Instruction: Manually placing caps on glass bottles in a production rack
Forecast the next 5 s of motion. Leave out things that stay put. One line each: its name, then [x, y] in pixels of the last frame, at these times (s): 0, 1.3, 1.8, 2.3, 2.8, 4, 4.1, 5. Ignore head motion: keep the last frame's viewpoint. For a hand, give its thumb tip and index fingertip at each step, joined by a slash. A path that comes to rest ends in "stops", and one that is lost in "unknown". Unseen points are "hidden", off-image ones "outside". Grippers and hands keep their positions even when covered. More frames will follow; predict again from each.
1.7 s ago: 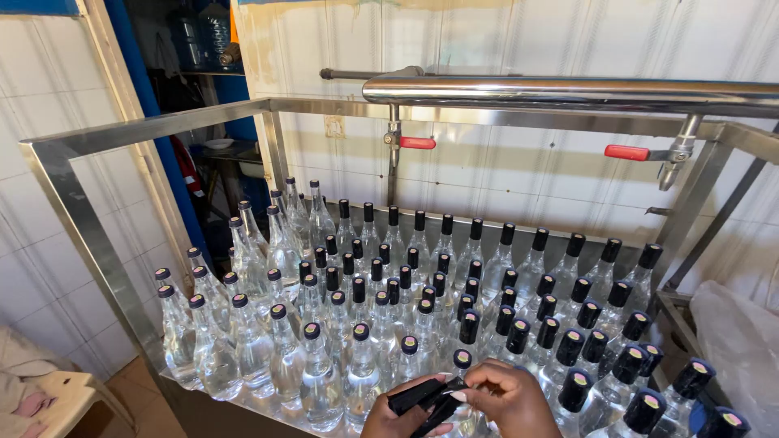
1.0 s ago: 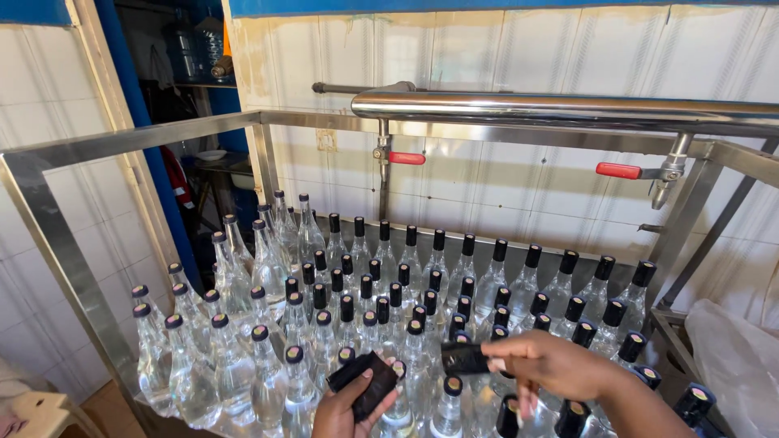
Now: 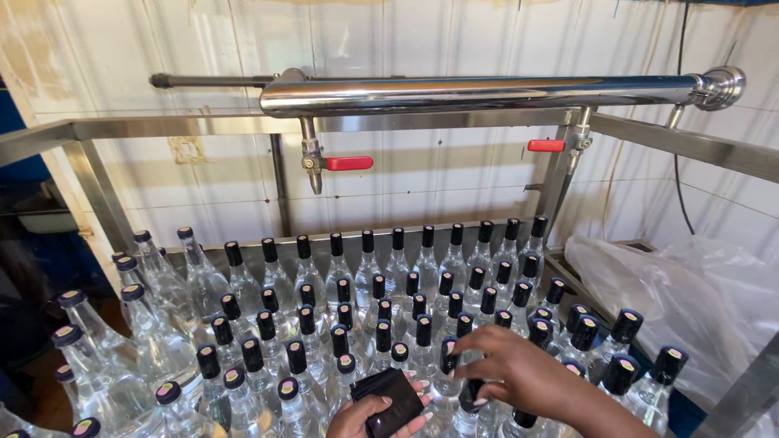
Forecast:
stack of black shrink sleeves: [388, 400] [379, 398] [392, 397] [366, 403] [353, 409] [333, 410] stops
black shrink sleeve: hidden hidden hidden [404, 392] [395, 388] [406, 334] [411, 331] [403, 333]
left hand: [387, 399]/[406, 383] [384, 387]/[392, 379] [405, 393]/[399, 387] [389, 403]/[385, 393] [375, 408]/[371, 391] [333, 405]/[346, 388] stops
right hand: [468, 398]/[453, 379] [453, 429]/[456, 341] [442, 388]/[444, 339] [411, 385]/[431, 402] [410, 385]/[420, 379] [418, 326]/[410, 322] [421, 321]/[415, 320] [417, 319]/[410, 319]

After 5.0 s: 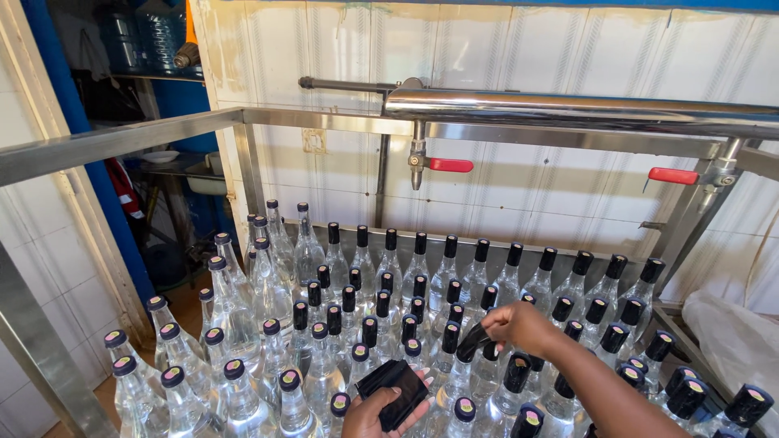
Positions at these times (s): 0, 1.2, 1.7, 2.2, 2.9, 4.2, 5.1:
stack of black shrink sleeves: [393, 392] [390, 393] [392, 392] [393, 392] [414, 399] stops
black shrink sleeve: [471, 342] [464, 344] [461, 357] stops
black shrink sleeve: hidden hidden hidden hidden [444, 397] [459, 409] [466, 423]
left hand: [395, 384]/[407, 375] [392, 383]/[403, 377] [393, 382]/[404, 376] [401, 390]/[399, 381] [435, 405]/[435, 395] [440, 412]/[440, 410] [437, 406]/[435, 390]
right hand: [488, 332]/[480, 330] [471, 362]/[444, 321] [460, 374]/[442, 340] [467, 370]/[447, 321] [459, 383]/[461, 396] [471, 408]/[472, 416] [491, 436]/[460, 423]

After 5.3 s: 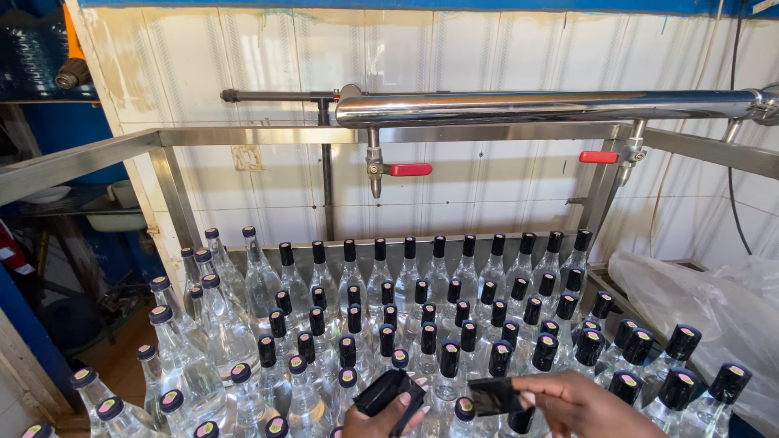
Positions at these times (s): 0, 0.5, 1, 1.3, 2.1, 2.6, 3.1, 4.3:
black shrink sleeve: [493, 397] [485, 401] [467, 402] [463, 406] [468, 398] [463, 400] [459, 398] [457, 401]
left hand: [405, 395]/[404, 385] [394, 377]/[397, 366] [392, 381]/[396, 371] [391, 381]/[396, 368] [396, 383]/[402, 370] [402, 392]/[408, 381] stops
right hand: [541, 401]/[509, 380] [502, 402]/[484, 397] [470, 392]/[465, 391] [462, 422]/[444, 408] [466, 429]/[465, 365] [453, 437]/[468, 380] [456, 424]/[464, 394] [463, 423]/[461, 403]

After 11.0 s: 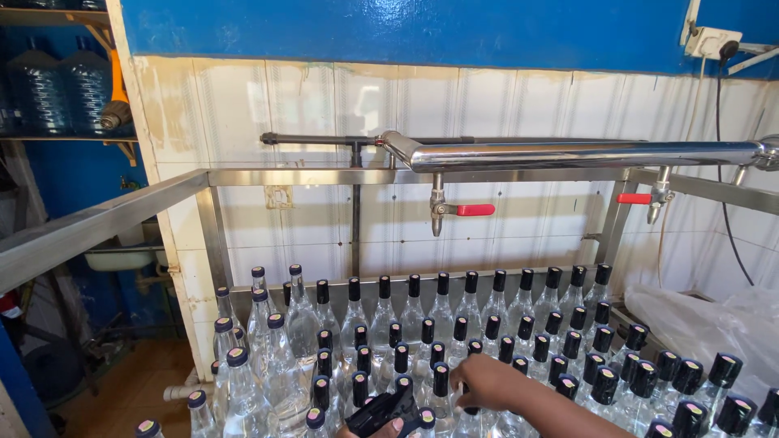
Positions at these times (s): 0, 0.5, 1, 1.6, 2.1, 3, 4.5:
stack of black shrink sleeves: hidden hidden [384, 419] [387, 422] [389, 423] [377, 424] [356, 421]
black shrink sleeve: hidden hidden [423, 401] [420, 410] [426, 415] [441, 418] [429, 426]
right hand: [460, 409]/[456, 393] [473, 424]/[454, 398] [429, 397]/[434, 406] [430, 407]/[439, 385] [445, 411]/[444, 410] [479, 417]/[451, 414] outside/[414, 416]

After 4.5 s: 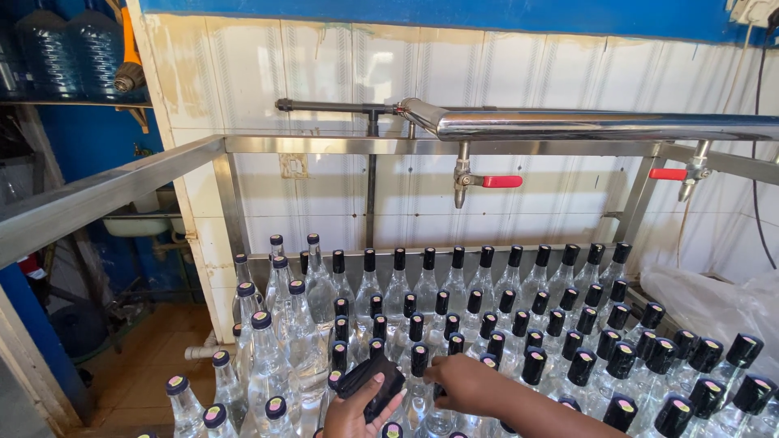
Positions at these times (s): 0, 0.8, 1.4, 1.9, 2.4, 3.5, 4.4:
stack of black shrink sleeves: [371, 384] [385, 391] [374, 388] [377, 386] [385, 388] [428, 387] [416, 399]
black shrink sleeve: hidden [410, 379] [400, 371] [413, 374] [428, 382] [521, 406] [510, 411]
left hand: [378, 373]/[377, 369] [400, 385]/[393, 372] [392, 388]/[388, 380] [397, 385]/[391, 371] [411, 389]/[410, 385] [444, 385]/[442, 381] [427, 392]/[432, 387]
right hand: [439, 409]/[426, 382] [418, 371]/[423, 377] [408, 372]/[419, 365] [420, 380]/[444, 381] [441, 380]/[457, 383] [548, 402]/[518, 401] [502, 421]/[490, 390]

